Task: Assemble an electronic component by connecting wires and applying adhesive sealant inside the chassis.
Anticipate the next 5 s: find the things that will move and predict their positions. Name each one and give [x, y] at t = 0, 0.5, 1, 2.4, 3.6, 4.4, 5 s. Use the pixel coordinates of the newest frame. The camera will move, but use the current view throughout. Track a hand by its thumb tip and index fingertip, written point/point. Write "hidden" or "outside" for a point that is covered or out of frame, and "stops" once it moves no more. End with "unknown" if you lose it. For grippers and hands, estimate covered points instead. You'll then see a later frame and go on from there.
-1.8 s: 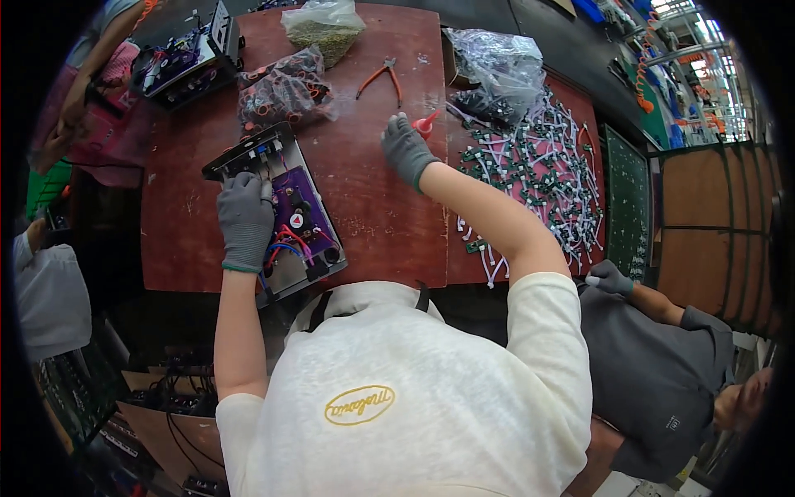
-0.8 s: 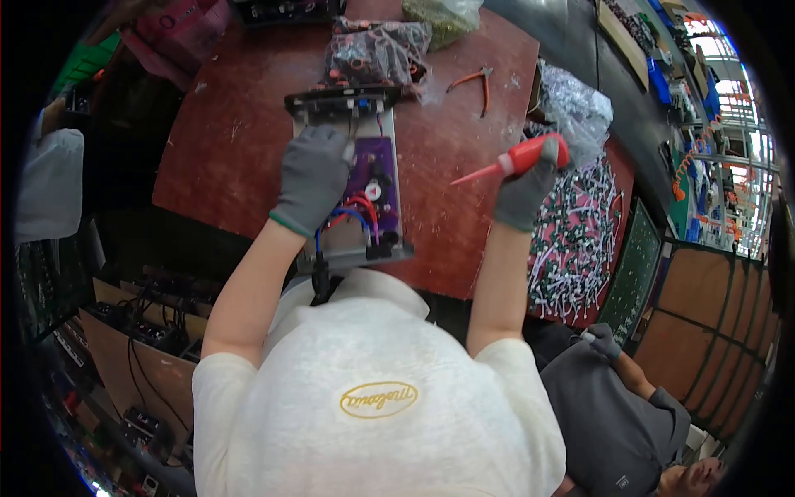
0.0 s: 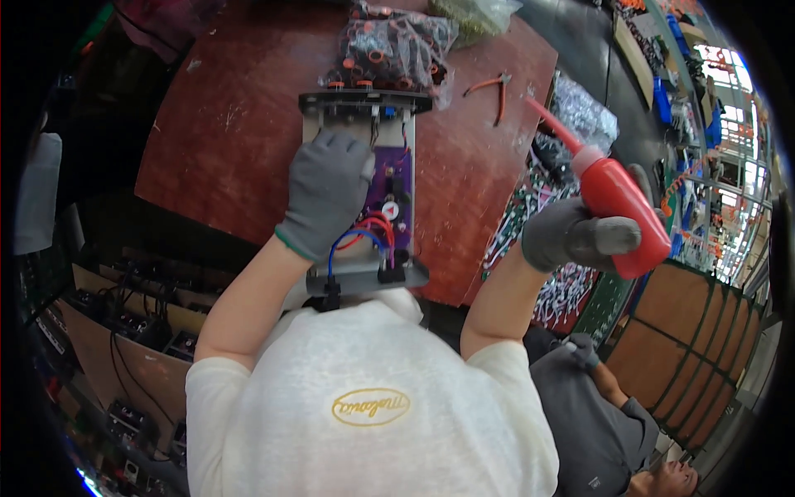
red glue squeeze bottle: [616, 207] [498, 95] [484, 80] [475, 73] [472, 131] [449, 137] [446, 145]
right hand: [631, 189]/[637, 165] [497, 76]/[506, 76] [477, 61]/[498, 61] [445, 59]/[499, 53] [436, 115]/[497, 110] [396, 126]/[474, 111] [400, 131]/[470, 117]

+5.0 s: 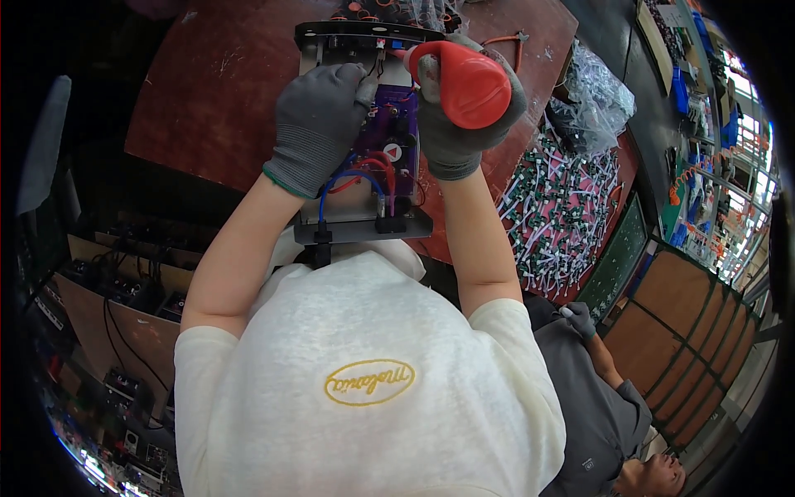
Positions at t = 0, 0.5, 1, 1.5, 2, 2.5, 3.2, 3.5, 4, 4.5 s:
open metal chassis with purple circuit board: [366, 134] [366, 134] [367, 133] [356, 130] [301, 140] [292, 146] [290, 149] stops
red glue squeeze bottle: [462, 81] [450, 84] [520, 94] [533, 111] [477, 60] [427, 9] [424, 0] outside [424, 1] outside
left hand: [371, 84]/[353, 79] [374, 84]/[356, 80] [357, 66]/[344, 54] [309, 19]/[325, 16] [204, 47]/[249, 34] [197, 54]/[242, 43] stops
right hand: [408, 68]/[490, 57] [395, 74]/[462, 46] [525, 72]/[534, 80] [566, 112]/[533, 104] [502, 43]/[483, 46] outside/[436, 2] outside outside outside outside

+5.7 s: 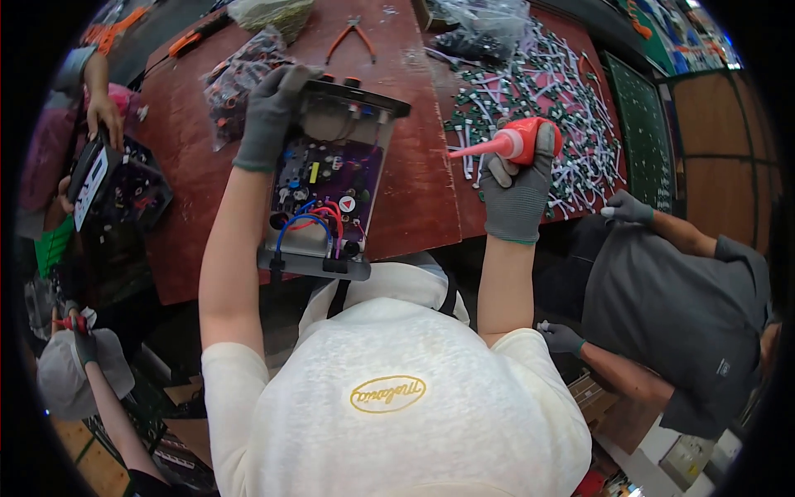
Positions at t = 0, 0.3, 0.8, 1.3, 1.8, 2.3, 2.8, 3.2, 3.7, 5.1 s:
open metal chassis with purple circuit board: [330, 179] [385, 193] [344, 172] [332, 169] [334, 168] [334, 163] [391, 168] [423, 173] [407, 197] hidden
red glue squeeze bottle: [523, 140] [568, 189] [526, 68] [418, 47] [406, 62] stops
left hand: [299, 74]/[309, 69] [434, 82]/[432, 93] [336, 59]/[349, 65] [211, 170]/[222, 146] [240, 231]/[250, 201] [250, 229]/[253, 200] [313, 229]/[301, 191] [342, 258]/[325, 217] [395, 253]/[396, 249] [208, 258]/[213, 263]
right hand: [556, 132]/[530, 136] [597, 187]/[575, 190] [536, 60]/[521, 62] [409, 57]/[405, 51] [386, 49]/[382, 45] [417, 114]/[411, 106] [481, 127]/[480, 121] [520, 131]/[519, 117] [271, 227]/[243, 213] [347, 188]/[349, 199]

